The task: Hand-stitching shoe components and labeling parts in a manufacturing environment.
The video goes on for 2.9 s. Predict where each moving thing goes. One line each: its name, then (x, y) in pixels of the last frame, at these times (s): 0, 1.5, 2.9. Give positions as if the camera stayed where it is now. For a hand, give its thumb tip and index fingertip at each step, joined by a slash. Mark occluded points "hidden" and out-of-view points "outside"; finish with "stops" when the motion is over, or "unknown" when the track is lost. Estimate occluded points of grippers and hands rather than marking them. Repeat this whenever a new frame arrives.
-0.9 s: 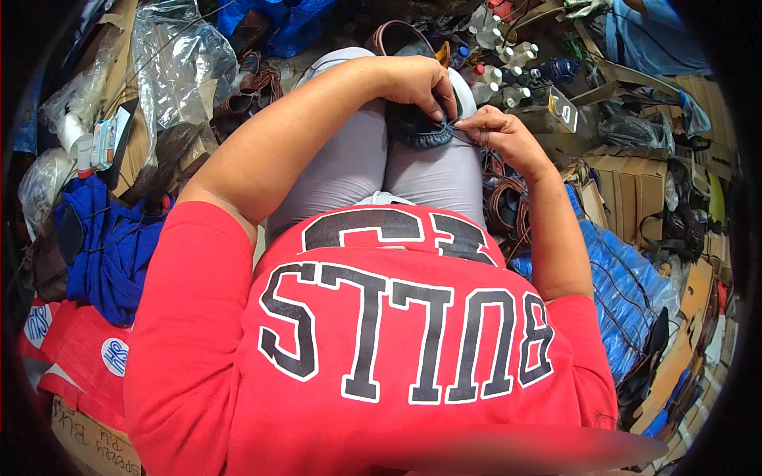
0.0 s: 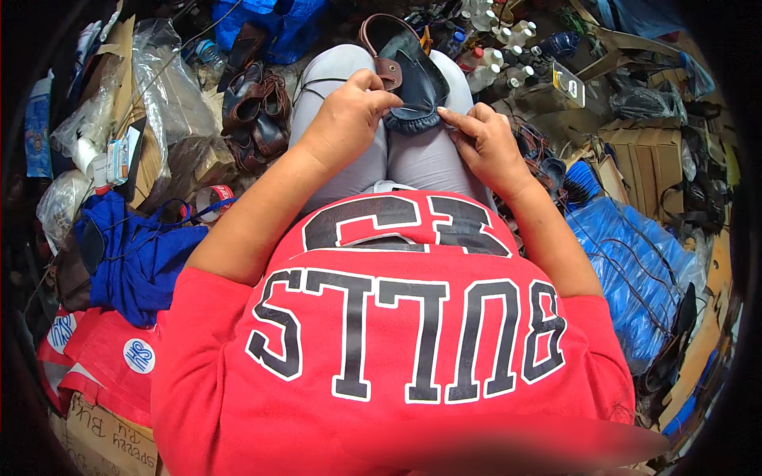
black stitching thread with needles: (429, 112) (439, 108) (453, 113)
left hand: (385, 110)/(398, 104) (404, 111)/(412, 98) (411, 110)/(412, 105)
right hand: (458, 137)/(442, 116) (453, 122)/(442, 105) (471, 102)/(470, 96)

